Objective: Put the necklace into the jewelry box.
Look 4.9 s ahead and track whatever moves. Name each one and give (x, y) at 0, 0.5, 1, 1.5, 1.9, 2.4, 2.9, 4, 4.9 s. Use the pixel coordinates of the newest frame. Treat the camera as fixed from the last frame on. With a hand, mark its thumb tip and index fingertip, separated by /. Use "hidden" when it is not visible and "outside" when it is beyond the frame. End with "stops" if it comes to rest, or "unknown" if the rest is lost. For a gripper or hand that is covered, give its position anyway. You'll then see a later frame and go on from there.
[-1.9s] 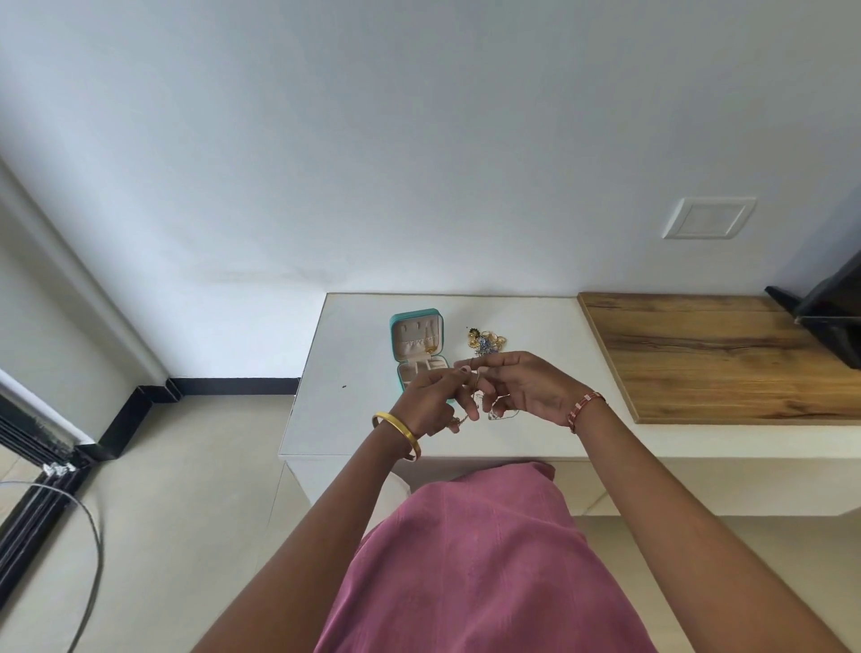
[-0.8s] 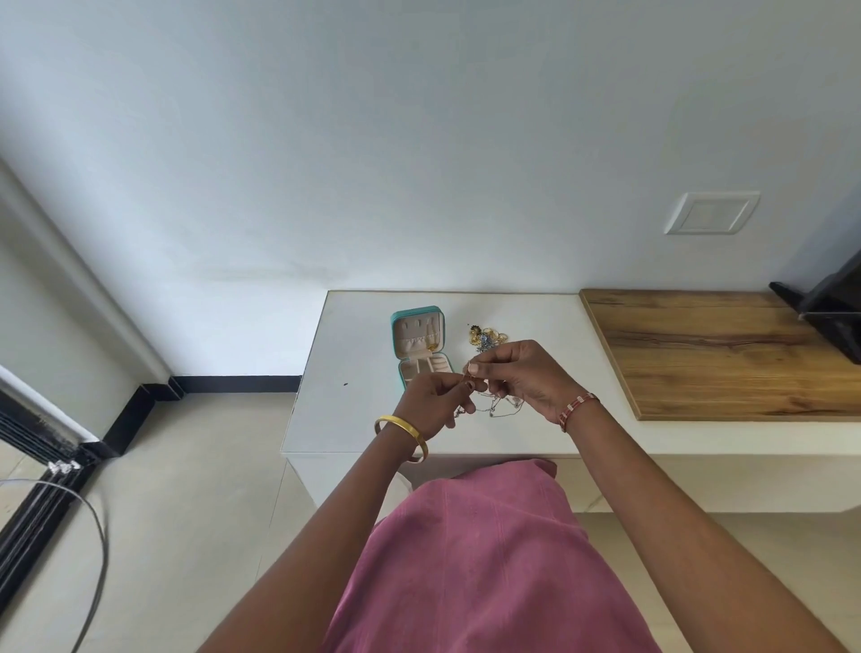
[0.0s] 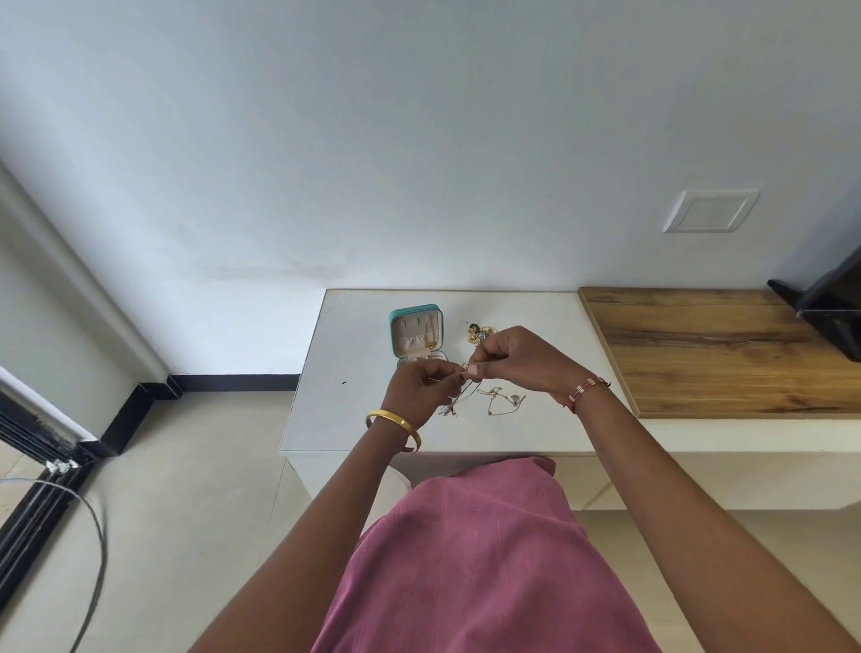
thin gold necklace with charms: (459, 393) (447, 379) (437, 389) (429, 379) (422, 351) (412, 339) (406, 334) (407, 333) (416, 337)
left hand: (458, 377)/(462, 371) (422, 352)/(436, 352) (419, 347)/(426, 361) (418, 352)/(429, 364) (407, 349)/(418, 353) (386, 330)/(382, 321) (390, 332)/(388, 319) (391, 337)/(388, 324) (389, 339)/(387, 326)
right hand: (468, 370)/(470, 376) (477, 363)/(487, 375) (463, 359)/(453, 363) (449, 341)/(446, 345) (434, 327)/(430, 329) (415, 329)/(414, 330) (409, 318)/(408, 319) (409, 319)/(408, 317) (418, 325)/(418, 324)

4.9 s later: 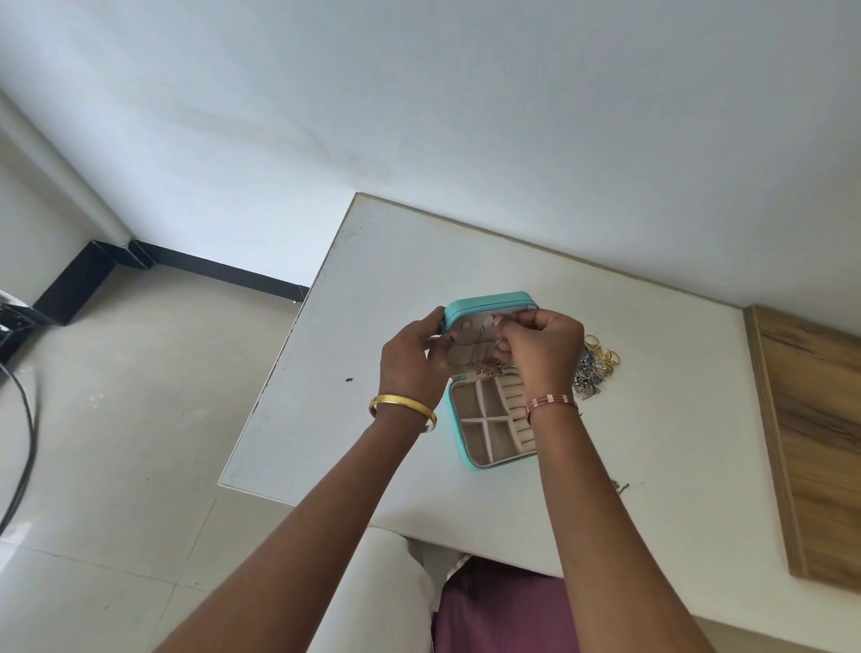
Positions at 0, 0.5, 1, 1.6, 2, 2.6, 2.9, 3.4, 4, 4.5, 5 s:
thin gold pendant necklace: (619, 487) (619, 487) (619, 487) (619, 487) (619, 487) (592, 485) (640, 530) (684, 613) outside outside (667, 651)
left hand: (441, 336)/(442, 307) (448, 335)/(445, 306) (455, 340)/(460, 304) (475, 418)/(492, 399) (558, 490)/(578, 479) (580, 529)/(583, 473) (602, 505)/(627, 484) (639, 573)/(651, 552) outside outside/(644, 609) (428, 553)/(450, 574)
right hand: (496, 322)/(497, 322) (532, 340)/(527, 329) (539, 349)/(541, 335) (632, 451)/(628, 433) (591, 506)/(589, 491) (594, 489)/(586, 491) (662, 491)/(667, 510) (859, 564)/outside outside outside outside

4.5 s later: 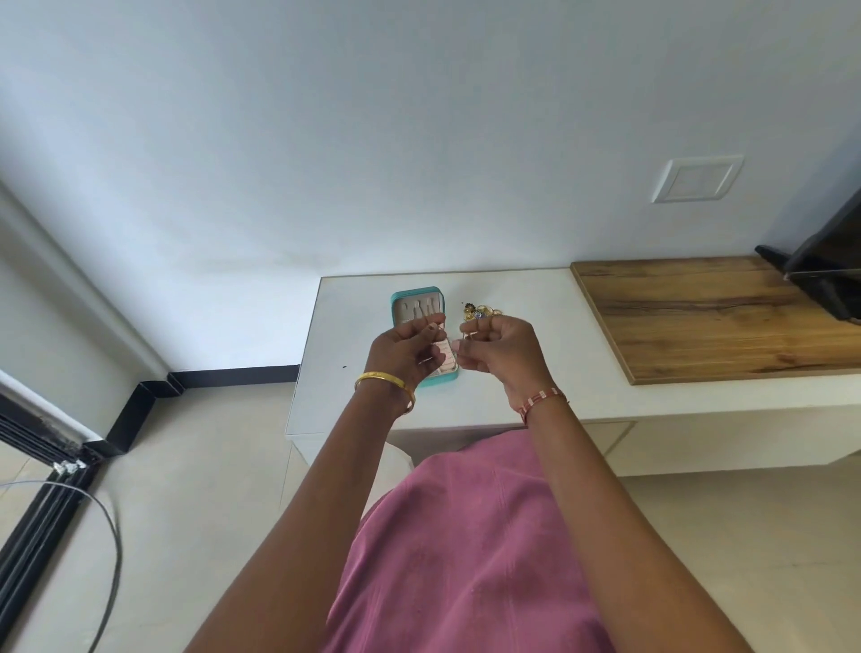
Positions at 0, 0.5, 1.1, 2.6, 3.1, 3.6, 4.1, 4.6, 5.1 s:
thin gold pendant necklace: (449, 342) (453, 326) (482, 351) (465, 331) (417, 363) (476, 332) (452, 298) (458, 288) (445, 317)
left hand: (436, 332)/(444, 320) (375, 336)/(383, 335) (435, 345)/(445, 333) (390, 288)/(388, 320) (450, 286)/(450, 319) (435, 289)/(440, 317) (426, 283)/(439, 281) (461, 307)/(477, 318) (433, 303)/(446, 323)
right hand: (451, 347)/(459, 331) (521, 305)/(524, 299) (464, 298)/(463, 297) (521, 353)/(514, 351) (444, 326)/(439, 320) (455, 280)/(442, 285) (472, 269)/(453, 238) (478, 272)/(459, 225) (486, 312)/(464, 276)

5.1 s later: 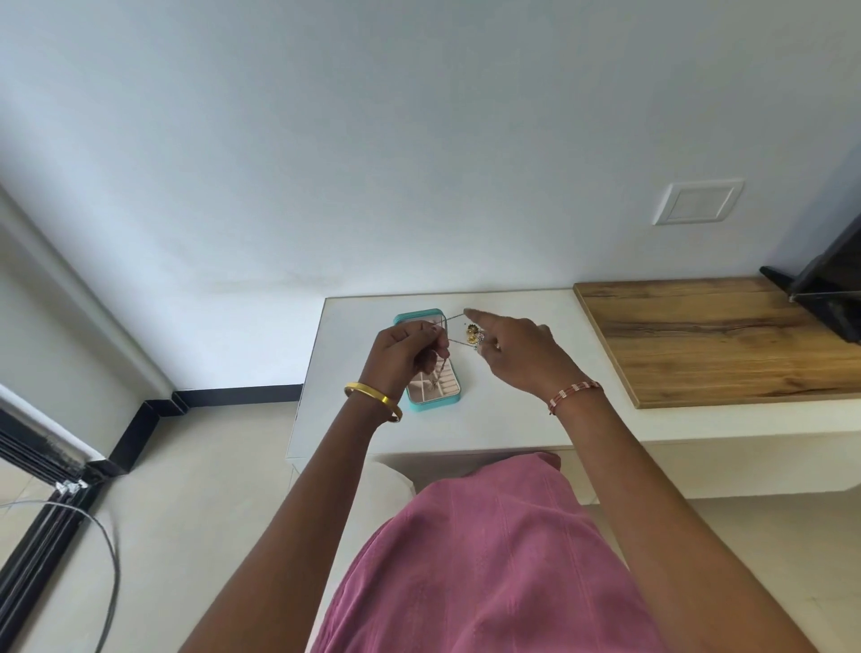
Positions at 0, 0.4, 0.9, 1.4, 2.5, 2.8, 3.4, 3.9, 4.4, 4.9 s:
thin gold pendant necklace: (445, 343) (446, 358) (451, 371) (455, 376) (447, 373) (444, 375) (426, 377) (421, 369) (416, 341) (400, 335)
left hand: (434, 329)/(446, 350) (428, 330)/(442, 343) (432, 333)/(446, 341) (428, 347)/(438, 353) (410, 338)/(411, 348) (428, 351)/(440, 354) (428, 360)/(437, 373) (412, 350)/(422, 355) (384, 334)/(387, 323) (394, 341)/(396, 325)
right hand: (487, 337)/(465, 301) (481, 367)/(460, 346) (446, 354)/(446, 360) (464, 347)/(459, 355) (454, 348)/(460, 368) (464, 354)/(464, 363) (449, 346)/(449, 347) (430, 349)/(430, 349) (416, 335)/(416, 335) (406, 327)/(405, 331)

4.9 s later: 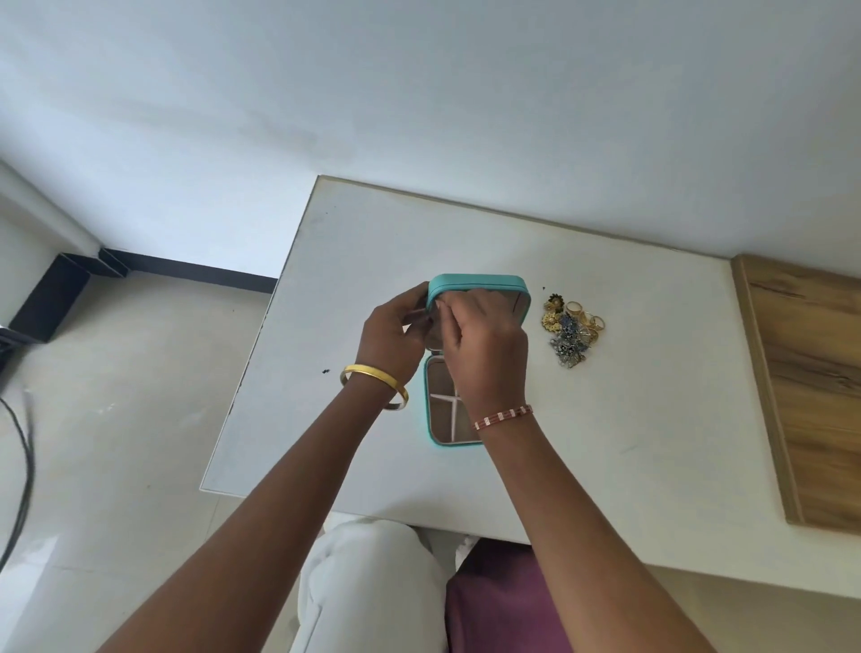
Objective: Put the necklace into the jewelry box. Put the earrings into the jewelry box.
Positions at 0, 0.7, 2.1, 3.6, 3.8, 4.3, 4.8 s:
thin gold pendant necklace: (439, 320) (448, 329) (456, 332) stops
silver bell earrings: (569, 355) (569, 355) (569, 355) (569, 355) (569, 355) (579, 391) (584, 391)
left hand: (423, 314)/(432, 280) (421, 321)/(431, 284) (409, 335)/(407, 294) (548, 417)/(573, 401) (544, 421)/(568, 405) (529, 417)/(553, 404) (556, 417)/(573, 402)
right hand: (452, 301)/(450, 310) (458, 298)/(464, 305) (519, 354)/(512, 348) (590, 410)/(603, 382) (575, 396)/(585, 361) (593, 389)/(591, 394) (587, 414)/(589, 412)

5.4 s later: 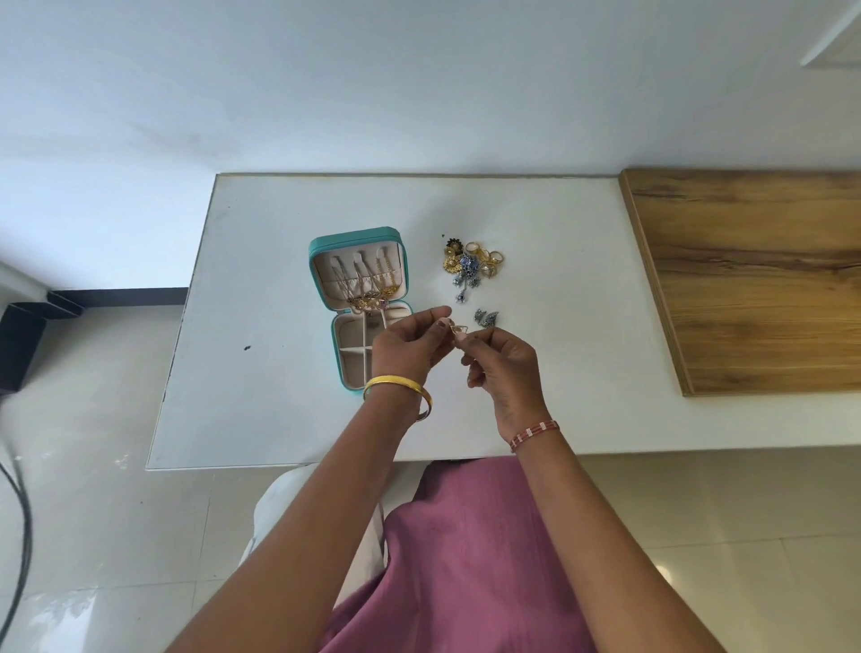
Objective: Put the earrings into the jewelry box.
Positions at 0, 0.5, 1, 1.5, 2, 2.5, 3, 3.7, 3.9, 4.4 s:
small gold earring: (456, 330) (441, 325) (457, 310) (449, 324) (374, 368) (341, 367) (340, 377) (346, 372) (348, 370) (352, 366)
small gold earring: hidden hidden (484, 279) (469, 296) (396, 357) (359, 360) (346, 377) (351, 373) stops
left hand: (443, 325)/(448, 311) (431, 319)/(438, 308) (448, 304)/(450, 291) (439, 317)/(443, 306) (369, 366)/(369, 345) (334, 367)/(333, 346) (341, 381)/(337, 359) (331, 369)/(343, 350) (369, 362)/(385, 345) (441, 349)/(460, 337)
right hand: (457, 334)/(460, 346) (499, 302)/(495, 296) (498, 276)/(489, 271) (473, 303)/(468, 296) (405, 358)/(398, 344) (362, 361)/(359, 351) (347, 381)/(343, 365) (388, 354)/(378, 346) (446, 344)/(436, 336) (496, 326)/(492, 312)

